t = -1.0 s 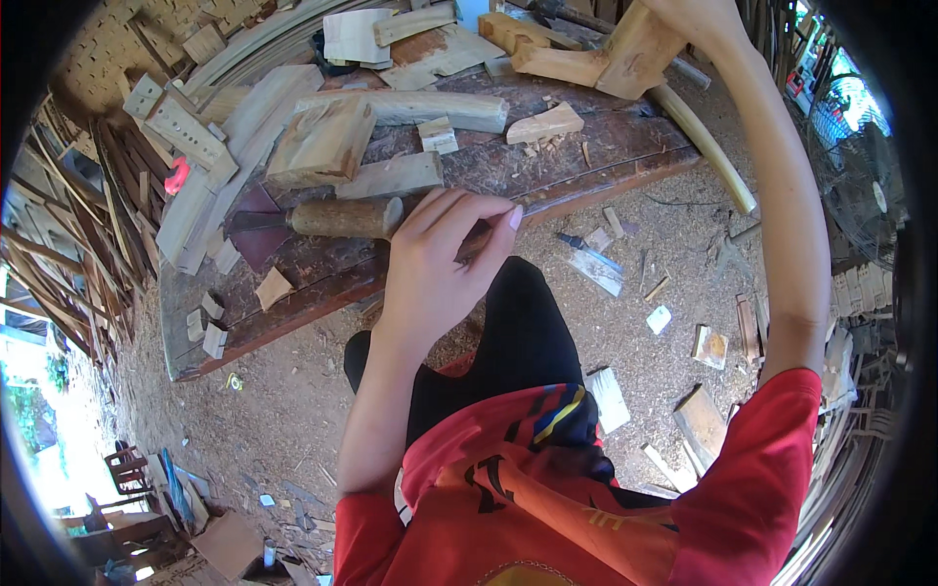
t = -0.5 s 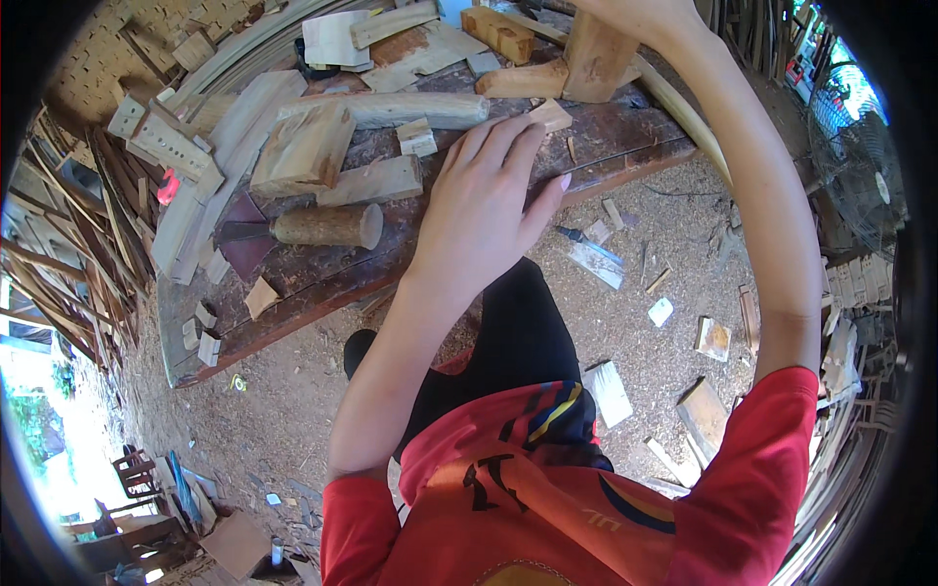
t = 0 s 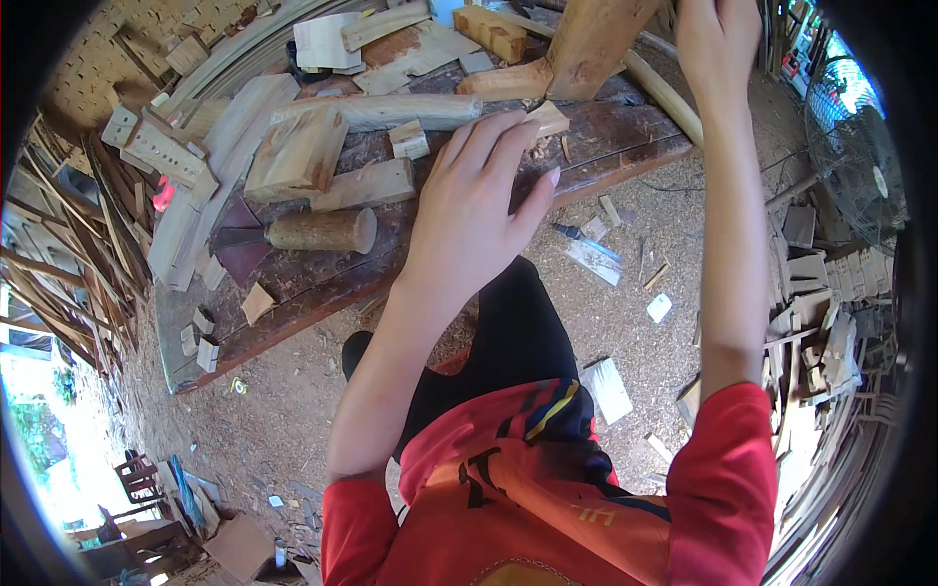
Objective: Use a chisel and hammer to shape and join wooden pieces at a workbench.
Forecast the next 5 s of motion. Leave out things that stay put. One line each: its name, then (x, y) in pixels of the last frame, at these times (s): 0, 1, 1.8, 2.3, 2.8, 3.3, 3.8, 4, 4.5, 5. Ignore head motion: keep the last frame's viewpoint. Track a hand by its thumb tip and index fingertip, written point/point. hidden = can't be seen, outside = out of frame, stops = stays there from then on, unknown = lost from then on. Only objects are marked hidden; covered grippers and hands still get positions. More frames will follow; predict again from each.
wooden block with attached curved pieces: (598, 41) (598, 41) (598, 41) (598, 41) (598, 41) (598, 41) (598, 41) (596, 30) outside (769, 82)
left hand: (550, 175)/(535, 123) (567, 137)/(506, 71) (556, 119)/(503, 59) (557, 121)/(516, 69) (556, 120)/(513, 66) (504, 119)/(471, 71) (500, 128)/(474, 87) (500, 125)/(474, 85) (482, 114)/(461, 76) (474, 155)/(414, 82)
right hand: outside (571, 100)/(600, 54) (567, 105)/(614, 38) (573, 99)/(611, 49) (576, 99)/(609, 54) (576, 100)/(603, 55) (568, 95)/(612, 45) (570, 50)/(629, 15) outside unknown

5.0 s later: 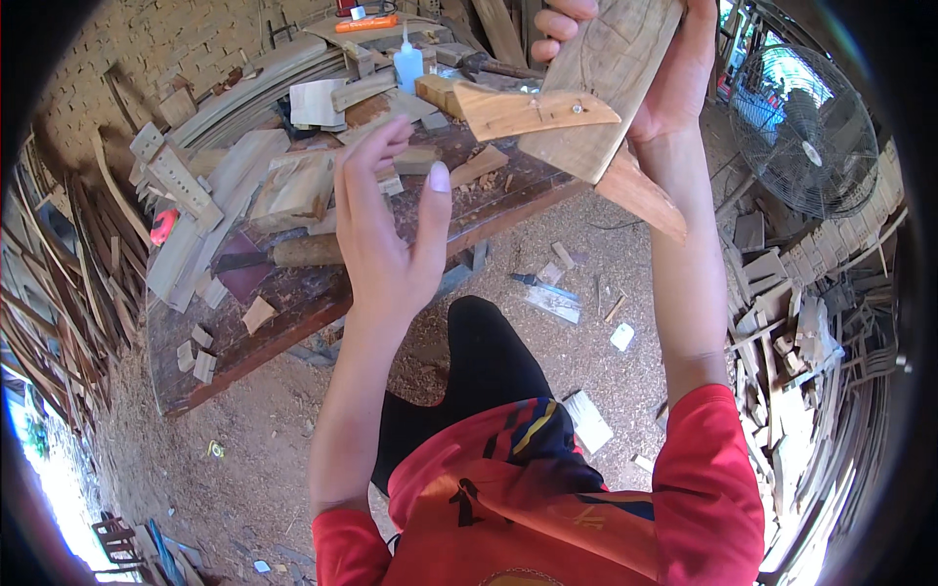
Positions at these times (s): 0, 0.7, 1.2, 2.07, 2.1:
wooden block with attached curved pieces: (604, 81) (384, 133) (430, 149) (484, 220) (489, 217)
left hand: (440, 172)/(401, 124) (483, 199)/(426, 149) (454, 241)/(357, 143) (433, 197)/(438, 180) (439, 202)/(438, 184)
right hand: outside (299, 103)/(363, 14) (672, 101)/outside (779, 187)/(597, 22) (774, 178)/(602, 25)

